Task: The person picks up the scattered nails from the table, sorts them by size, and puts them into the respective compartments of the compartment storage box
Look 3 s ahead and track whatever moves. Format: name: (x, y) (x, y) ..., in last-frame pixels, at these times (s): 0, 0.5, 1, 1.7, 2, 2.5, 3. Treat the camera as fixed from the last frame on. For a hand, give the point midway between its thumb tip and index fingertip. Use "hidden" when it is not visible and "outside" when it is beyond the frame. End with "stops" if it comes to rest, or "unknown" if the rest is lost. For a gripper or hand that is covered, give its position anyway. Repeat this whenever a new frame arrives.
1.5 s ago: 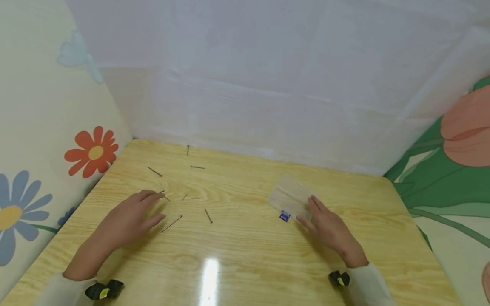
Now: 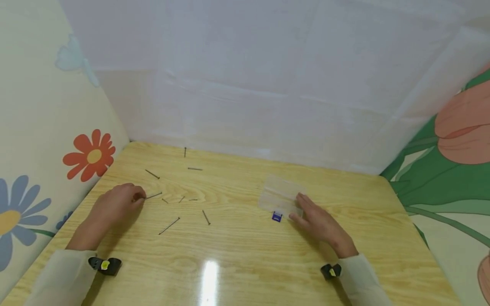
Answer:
long dark metal nail: (152, 196) (153, 197) (152, 196) (156, 196) (166, 193) (200, 192) (228, 195)
left hand: (135, 202) (136, 202) (136, 202) (138, 203) (149, 199) (180, 196) (208, 194)

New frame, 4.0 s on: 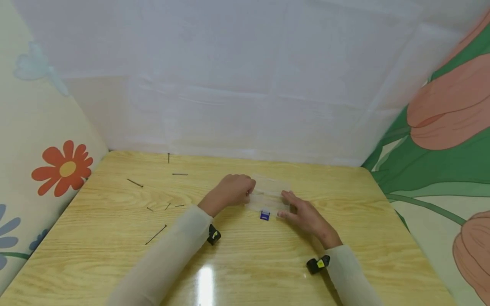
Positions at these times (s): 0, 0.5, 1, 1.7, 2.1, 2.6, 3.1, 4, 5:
left hand: (237, 194) (242, 192) (242, 192) (238, 193) (222, 193) (191, 191) (160, 188) (133, 186) (121, 184)

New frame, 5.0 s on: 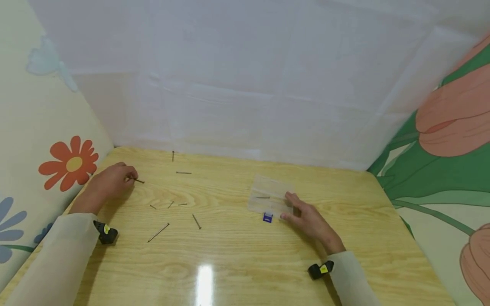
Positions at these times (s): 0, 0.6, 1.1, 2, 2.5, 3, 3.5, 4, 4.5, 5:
dark metal nail: (137, 180) (139, 183) (141, 182) (141, 182) (147, 180) (172, 178) (210, 184) (236, 189) (252, 191) (264, 194)
left hand: (126, 180) (126, 184) (128, 186) (128, 187) (134, 185) (161, 182) (196, 186) (221, 190) (237, 192) (249, 196)

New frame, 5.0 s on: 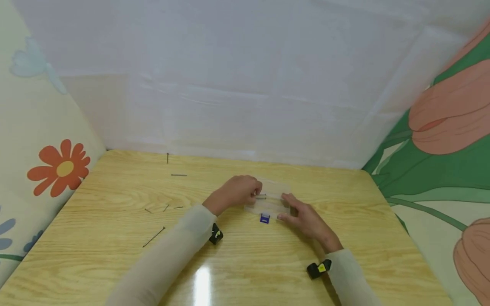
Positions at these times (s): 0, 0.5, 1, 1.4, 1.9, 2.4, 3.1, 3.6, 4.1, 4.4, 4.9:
left hand: (246, 197) (247, 196) (243, 198) (228, 199) (206, 203) (177, 210) (151, 231) (146, 239) stops

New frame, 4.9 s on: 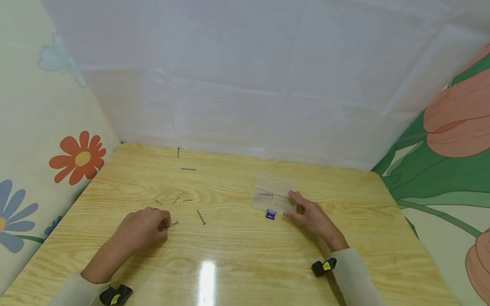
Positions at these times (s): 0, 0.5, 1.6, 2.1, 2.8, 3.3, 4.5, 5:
long dark metal nail: (169, 226) (174, 222) (206, 212) (223, 207) (246, 199) (262, 193) stops
left hand: (157, 230) (161, 225) (192, 214) (208, 207) (228, 198) (245, 194) (247, 191) (230, 197)

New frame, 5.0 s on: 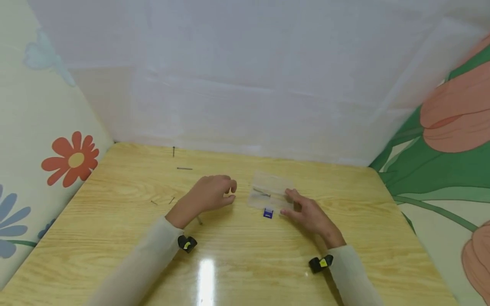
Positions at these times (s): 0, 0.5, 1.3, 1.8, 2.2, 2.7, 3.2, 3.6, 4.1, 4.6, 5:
medium dark metal nail: (199, 219) (199, 219) (199, 219) (201, 217) (202, 216) (203, 214) (214, 210) (230, 206) (252, 201) (274, 197) (282, 200)
left hand: (226, 196) (197, 205) (186, 212) (186, 215) (185, 215) (187, 215) (197, 211) (214, 207) (236, 201) (259, 199) (267, 202)

